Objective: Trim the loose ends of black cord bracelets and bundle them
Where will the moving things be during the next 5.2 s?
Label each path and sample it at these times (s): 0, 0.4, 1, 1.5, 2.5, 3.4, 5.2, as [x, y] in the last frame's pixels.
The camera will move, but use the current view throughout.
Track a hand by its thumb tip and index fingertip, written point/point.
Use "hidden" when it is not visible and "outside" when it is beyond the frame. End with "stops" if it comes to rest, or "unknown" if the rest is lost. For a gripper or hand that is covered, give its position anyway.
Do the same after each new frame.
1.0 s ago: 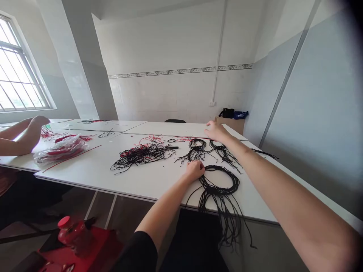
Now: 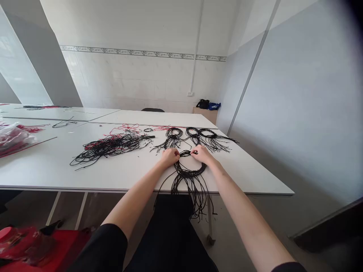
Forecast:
right hand: [190, 152]/[191, 151] [190, 153]/[191, 152] [187, 153]/[188, 148] [188, 153]/[189, 151] [187, 151]/[188, 149] [187, 147]/[187, 149] [187, 145]/[186, 150]

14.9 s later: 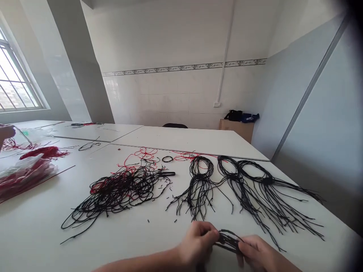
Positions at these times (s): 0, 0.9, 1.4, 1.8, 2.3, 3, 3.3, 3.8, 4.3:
bundle of black cord bracelets: [228, 243] outside hidden hidden hidden hidden hidden hidden hidden
left hand: [221, 228]/[215, 238] [223, 243]/[217, 255] [227, 264]/outside unknown
right hand: [235, 239]/[241, 264] [241, 231]/[248, 255] [282, 231]/[295, 267] unknown

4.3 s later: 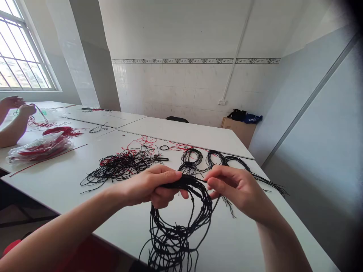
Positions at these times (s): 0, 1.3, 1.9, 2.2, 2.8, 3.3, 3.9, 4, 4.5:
bundle of black cord bracelets: [177, 225] [184, 227] [188, 229] [188, 231] [191, 231] [195, 233] [195, 237] [196, 241] [202, 247]
left hand: [183, 172]/[184, 199] [191, 177]/[194, 200] [184, 188]/[196, 203] [185, 188]/[196, 205] [194, 186]/[201, 206] [198, 196]/[207, 218] [209, 189]/[205, 215] [209, 194]/[210, 220] [220, 201]/[231, 241]
right hand: [206, 178]/[204, 184] [208, 175]/[209, 205] [207, 182]/[203, 209] [208, 183]/[202, 211] [213, 179]/[212, 211] [211, 188]/[217, 216] [207, 182]/[209, 218] [208, 186]/[210, 222] [219, 194]/[228, 233]

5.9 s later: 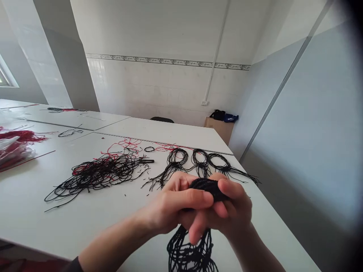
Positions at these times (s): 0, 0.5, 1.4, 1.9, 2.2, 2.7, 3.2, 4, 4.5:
bundle of black cord bracelets: [193, 230] [170, 225] [157, 203] [164, 180] [167, 177] [171, 176] [169, 171] [164, 175] [168, 180]
left hand: [212, 195]/[226, 222] [187, 175]/[204, 210] [160, 152]/[156, 189] [176, 144]/[179, 148] [175, 140]/[188, 141] [170, 135]/[197, 145] [162, 130]/[189, 148] [172, 144]/[183, 139] [173, 146]/[195, 149]
right hand: [216, 177]/[211, 216] [212, 173]/[206, 212] [187, 165]/[186, 189] [190, 142]/[184, 149] [194, 148]/[192, 149] [175, 158]/[174, 165] [175, 162]/[170, 186] [168, 184]/[166, 183] [178, 173]/[174, 169]

